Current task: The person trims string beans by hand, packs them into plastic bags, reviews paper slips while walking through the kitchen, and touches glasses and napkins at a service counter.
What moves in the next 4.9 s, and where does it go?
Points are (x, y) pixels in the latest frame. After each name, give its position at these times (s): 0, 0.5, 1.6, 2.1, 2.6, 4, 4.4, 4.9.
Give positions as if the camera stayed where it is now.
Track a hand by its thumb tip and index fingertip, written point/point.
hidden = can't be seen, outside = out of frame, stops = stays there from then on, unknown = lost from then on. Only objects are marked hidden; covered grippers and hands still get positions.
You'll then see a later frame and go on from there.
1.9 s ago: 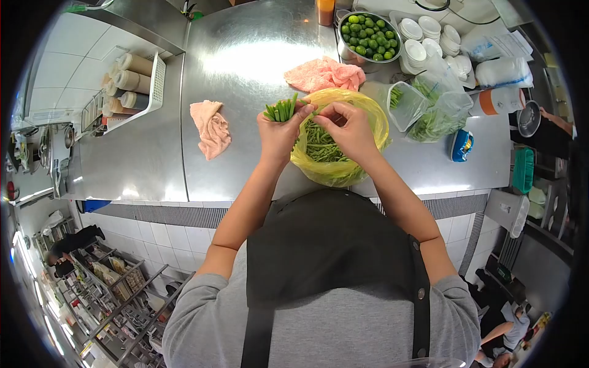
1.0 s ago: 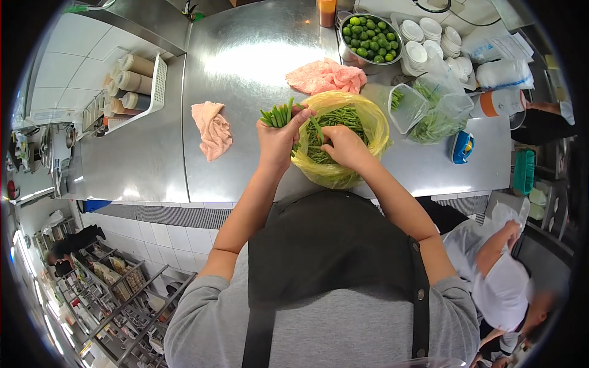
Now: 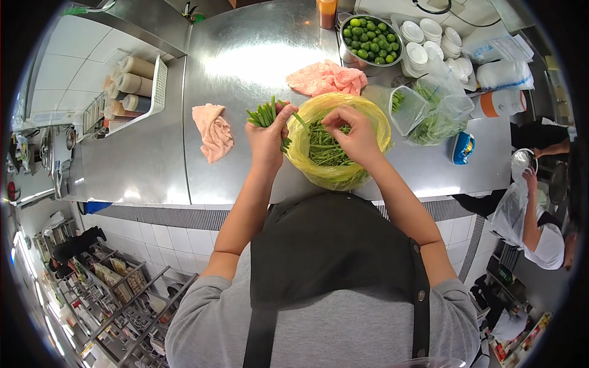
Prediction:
bunch of green string beans: (268, 121) (278, 128) (291, 127) (300, 129) (316, 124) (286, 114) (295, 135) (306, 126)
left hand: (289, 107)/(286, 108) (290, 109)/(288, 120) (318, 129)/(314, 129) (323, 134)/(318, 136) (329, 123)/(325, 122) (294, 93)/(301, 99) (305, 114)/(305, 123) (330, 125)/(327, 116)
right hand: (326, 130)/(325, 125) (318, 147)/(317, 144) (321, 143)/(322, 140) (324, 130)/(325, 128) (334, 126)/(335, 122) (340, 124)/(346, 124) (331, 138)/(330, 137) (332, 120)/(335, 115)

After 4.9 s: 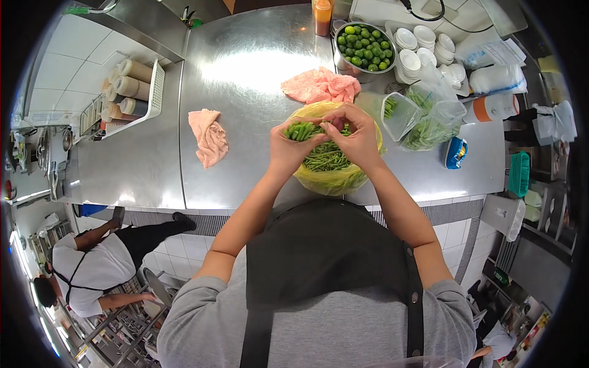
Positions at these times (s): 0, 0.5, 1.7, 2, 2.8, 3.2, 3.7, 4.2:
bunch of green string beans: (300, 132) (296, 130) (280, 134) (278, 132) (287, 125) (274, 125) (272, 127) (280, 132)
left hand: (324, 131)/(320, 122) (319, 130)/(315, 128) (294, 115)/(288, 122) (298, 120)/(293, 121) (314, 124)/(311, 121) (288, 108)/(286, 107) (286, 108)/(284, 107) (299, 118)/(289, 125)
right hand: (325, 127)/(328, 122) (333, 121)/(333, 128) (308, 156)/(308, 153) (309, 145)/(311, 142) (329, 133)/(336, 129) (324, 152)/(319, 140) (326, 147)/(322, 140) (317, 154)/(317, 149)

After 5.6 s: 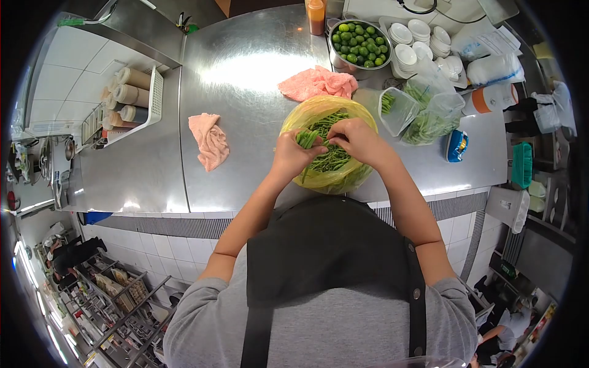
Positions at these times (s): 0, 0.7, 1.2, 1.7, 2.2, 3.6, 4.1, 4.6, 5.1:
bunch of green string beans: (306, 141) (296, 137) (290, 134) (281, 128) (274, 126) (276, 128) (289, 141) (299, 138) (280, 135)
left hand: (324, 148)/(317, 144) (317, 138)/(313, 136) (312, 122)/(313, 123) (304, 119)/(302, 117) (294, 110)/(290, 110) (285, 111)/(290, 107) (313, 140)/(309, 136) (321, 142)/(318, 138) (293, 121)/(297, 121)
right hand: (334, 142)/(333, 138) (337, 130)/(331, 127) (314, 148)/(310, 149) (323, 133)/(311, 143) (313, 137)/(313, 140) (321, 156)/(319, 153) (332, 140)/(336, 138) (324, 136)/(325, 133) (323, 139)/(327, 144)

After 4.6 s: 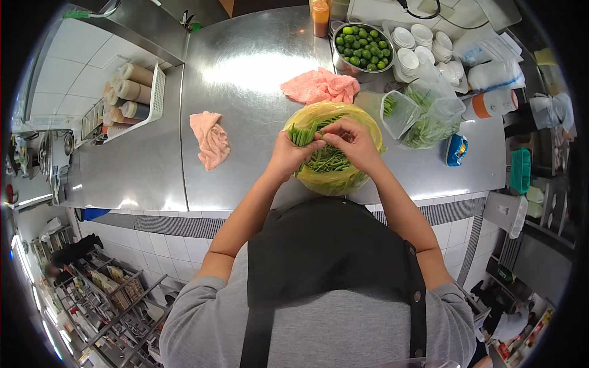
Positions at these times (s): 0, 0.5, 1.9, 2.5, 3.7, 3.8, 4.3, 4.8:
bunch of green string beans: (301, 139) (282, 135) (314, 169) (301, 143) (300, 132) (300, 133) (298, 132) (290, 127)
left hand: (323, 143)/(320, 139) (296, 121)/(300, 121) (324, 153)/(327, 156) (322, 140)/(322, 133) (321, 138)/(319, 136) (320, 139)/(319, 137) (323, 131)/(320, 129) (307, 115)/(303, 113)
right hand: (327, 137)/(327, 134) (325, 140)/(329, 146) (330, 138)/(329, 131) (326, 137)/(326, 126) (330, 131)/(328, 127) (331, 134)/(330, 130) (338, 126)/(339, 137) (322, 146)/(321, 145)

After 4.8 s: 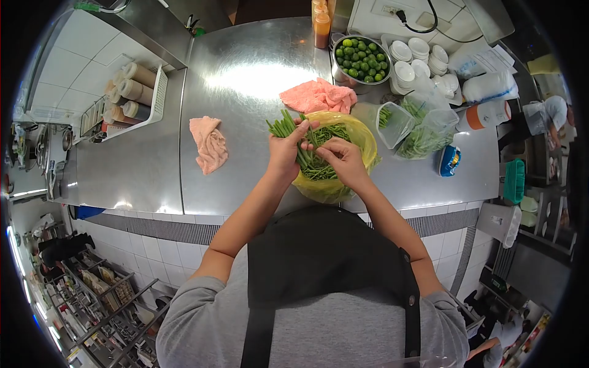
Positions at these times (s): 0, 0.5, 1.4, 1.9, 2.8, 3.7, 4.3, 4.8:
bunch of green string beans: (289, 134) (277, 129) (284, 121) (305, 144) (311, 127) (313, 130) (293, 117) (288, 115)
left hand: (306, 123)/(302, 121) (289, 115)/(285, 115) (294, 105)/(294, 104) (324, 140)/(321, 140) (335, 130)/(331, 127) (332, 133)/(327, 130) (311, 104)/(310, 104) (307, 100)/(303, 100)
right hand: (319, 153)/(318, 153) (321, 168)/(329, 169) (338, 139)/(330, 136) (339, 143)/(339, 139) (337, 112)/(340, 108) (350, 127)/(351, 122) (329, 169)/(327, 157) (328, 140)/(327, 136)

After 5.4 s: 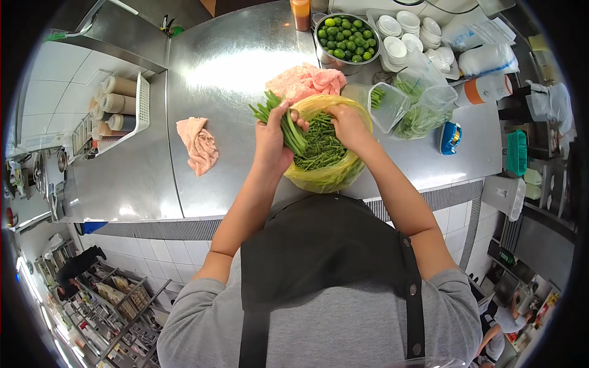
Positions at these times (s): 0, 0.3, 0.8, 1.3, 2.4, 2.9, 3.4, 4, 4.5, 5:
bunch of green string beans: (280, 119) (296, 139) (307, 127) (290, 136) (271, 135) (268, 139) (286, 169) (300, 139) (255, 128) (259, 126)
left hand: (286, 102)/(292, 103) (316, 133)/(312, 131) (332, 124)/(327, 119) (318, 132)/(312, 125) (287, 117)/(288, 118) (277, 120)/(279, 123) (309, 162)/(306, 162) (326, 143)/(321, 135) (273, 113)/(269, 111) (280, 111)/(274, 106)
right hand: (330, 118)/(330, 116) (317, 121)/(316, 116) (342, 111)/(339, 109) (324, 110)/(332, 115) (318, 147)/(320, 149) (323, 141)/(330, 144) (334, 147)/(331, 136) (329, 129)/(329, 126) (313, 141)/(315, 142) (315, 126)/(323, 126)

